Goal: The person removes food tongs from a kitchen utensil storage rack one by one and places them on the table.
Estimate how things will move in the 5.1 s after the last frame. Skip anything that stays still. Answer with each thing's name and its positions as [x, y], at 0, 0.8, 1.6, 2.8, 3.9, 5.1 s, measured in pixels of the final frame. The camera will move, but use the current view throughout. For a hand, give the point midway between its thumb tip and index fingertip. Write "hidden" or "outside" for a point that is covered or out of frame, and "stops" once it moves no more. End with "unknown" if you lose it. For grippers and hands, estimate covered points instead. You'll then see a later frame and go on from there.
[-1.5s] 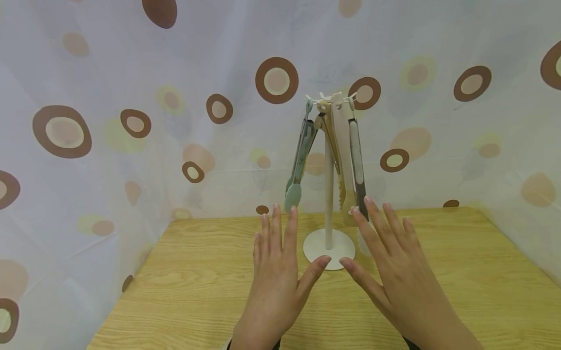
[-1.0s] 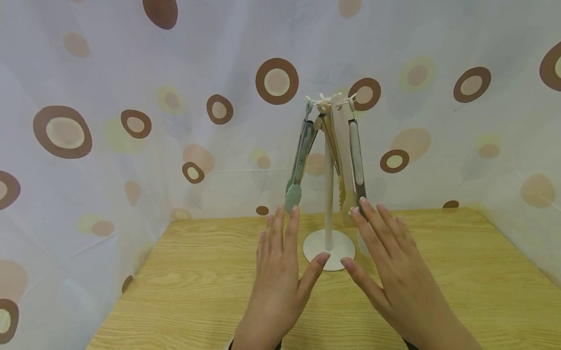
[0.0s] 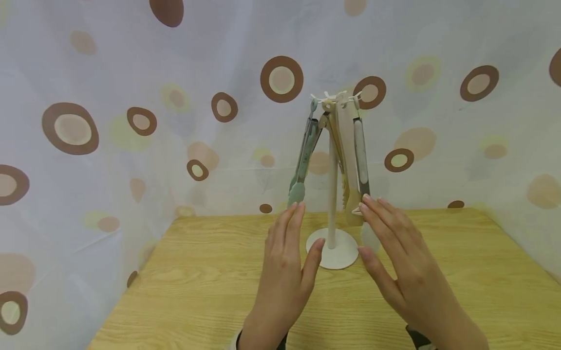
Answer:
right hand: [366, 228] [365, 214] [366, 183] [369, 131] [355, 99] [354, 93]

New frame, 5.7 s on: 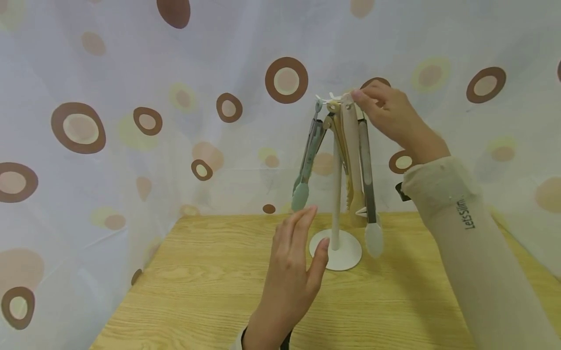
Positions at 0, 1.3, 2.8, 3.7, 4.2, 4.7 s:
left hand: [327, 221] [313, 181] [311, 161] stops

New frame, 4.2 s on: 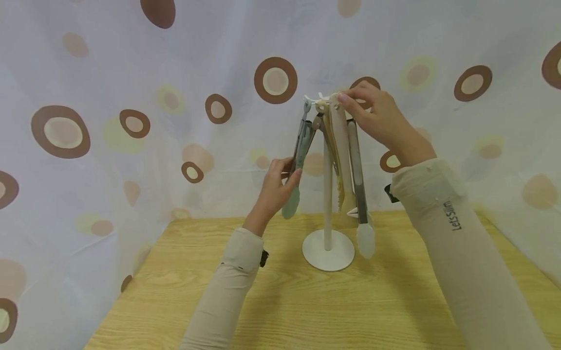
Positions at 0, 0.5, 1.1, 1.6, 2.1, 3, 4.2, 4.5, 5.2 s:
green-tipped metal tongs: [299, 158] [298, 159] [297, 159] [296, 157] [295, 158] [287, 163] [263, 178] [257, 183] [247, 197]
left hand: [304, 165] [303, 165] [304, 163] [302, 163] [300, 163] [293, 169] [271, 182] [265, 186] [255, 199]

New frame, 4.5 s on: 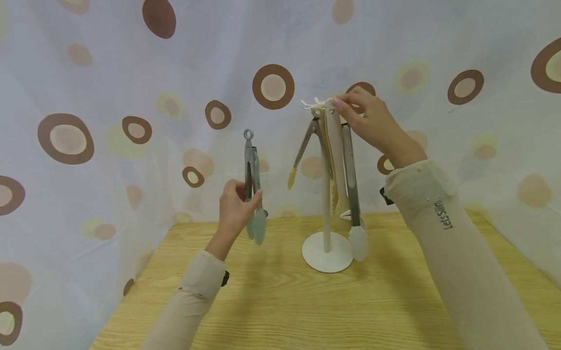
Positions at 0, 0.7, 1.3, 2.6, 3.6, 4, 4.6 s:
green-tipped metal tongs: [253, 187] [244, 201] [239, 210] [233, 234] [230, 256] [228, 262] [227, 266]
left hand: [262, 190] [252, 203] [247, 212] [241, 234] [241, 254] [239, 257] [241, 260]

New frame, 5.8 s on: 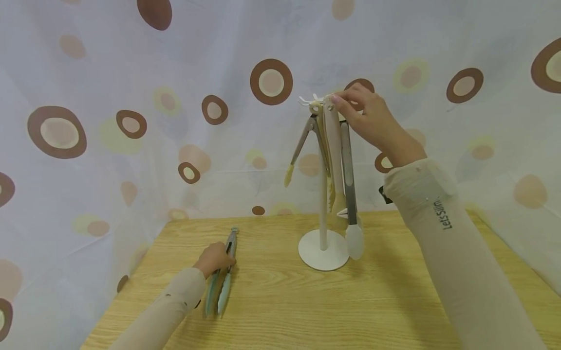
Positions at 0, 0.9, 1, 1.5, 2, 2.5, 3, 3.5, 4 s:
left hand: [239, 260] [240, 261] [242, 258] [258, 236] [277, 196] [301, 166] [315, 153] [317, 151] [319, 149]

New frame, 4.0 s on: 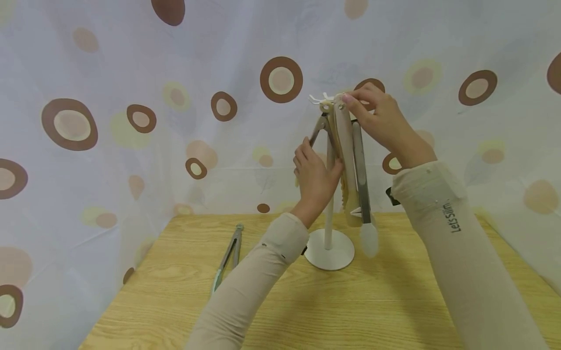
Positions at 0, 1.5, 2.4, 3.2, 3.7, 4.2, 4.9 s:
yellow-tipped metal tongs: [323, 151] [322, 151] [314, 150] [309, 152] [291, 158] [285, 170] [276, 191]
left hand: [328, 149] [329, 151] [324, 150] [319, 151] [301, 154] [296, 165] [287, 181]

